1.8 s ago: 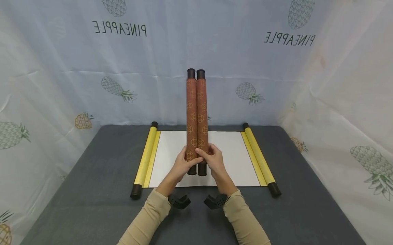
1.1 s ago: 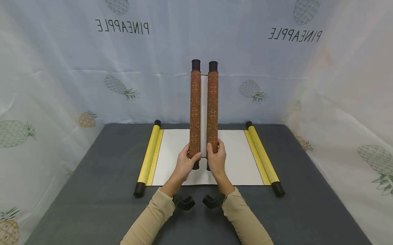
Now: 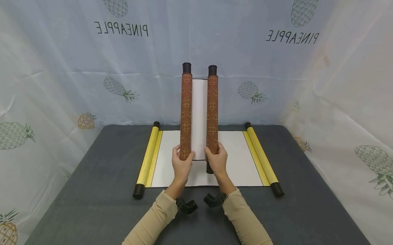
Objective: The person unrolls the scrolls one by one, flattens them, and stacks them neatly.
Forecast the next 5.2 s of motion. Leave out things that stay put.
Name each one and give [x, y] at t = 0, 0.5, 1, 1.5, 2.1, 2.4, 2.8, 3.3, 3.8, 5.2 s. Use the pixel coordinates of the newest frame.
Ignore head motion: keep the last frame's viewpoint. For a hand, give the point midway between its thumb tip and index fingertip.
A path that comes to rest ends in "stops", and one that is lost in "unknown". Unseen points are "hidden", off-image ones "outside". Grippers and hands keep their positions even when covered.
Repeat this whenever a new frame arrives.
left hand: [188, 149] [187, 149] [185, 145] [184, 143] [183, 146] [181, 145] [178, 144] [177, 144] [177, 142] [168, 141]
right hand: [208, 145] [209, 145] [212, 143] [215, 139] [214, 142] [217, 143] [219, 142] [221, 142] [224, 139] [228, 141]

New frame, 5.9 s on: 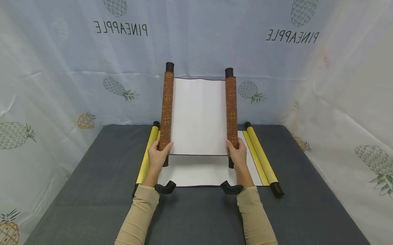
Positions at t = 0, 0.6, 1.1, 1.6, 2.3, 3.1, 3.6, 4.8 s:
left hand: [167, 141] [166, 141] [163, 140] [160, 139] [159, 141] [155, 139] [153, 138] [147, 138]
right hand: [231, 139] [229, 140] [232, 140] [233, 138] [236, 140] [236, 139] [238, 140] [241, 139]

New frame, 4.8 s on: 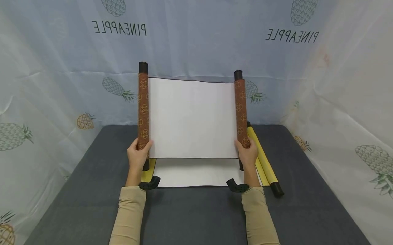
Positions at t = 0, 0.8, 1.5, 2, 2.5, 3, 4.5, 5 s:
left hand: [146, 139] [143, 140] [142, 140] [138, 139] [136, 140] [135, 141] [134, 140] [133, 137]
right hand: [241, 139] [243, 140] [246, 140] [249, 138] [251, 139] [252, 142] [257, 141] [260, 138]

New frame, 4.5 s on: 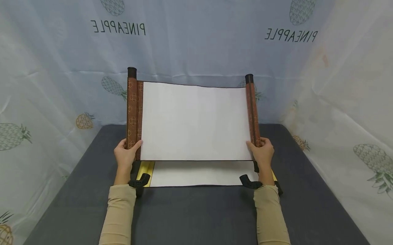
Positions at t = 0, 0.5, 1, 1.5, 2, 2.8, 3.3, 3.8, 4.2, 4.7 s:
brown patterned scroll: [196, 122] [197, 120] [196, 121] [194, 120] [193, 120] [190, 136] [187, 148] [188, 151] stops
left hand: [134, 139] [132, 137] [129, 136] [127, 136] [124, 136] [119, 152] [119, 162] [121, 164] [121, 165] [123, 167]
right hand: [256, 141] [259, 138] [262, 138] [262, 137] [262, 138] [259, 150] [255, 159] [253, 162] [252, 165] [251, 166]

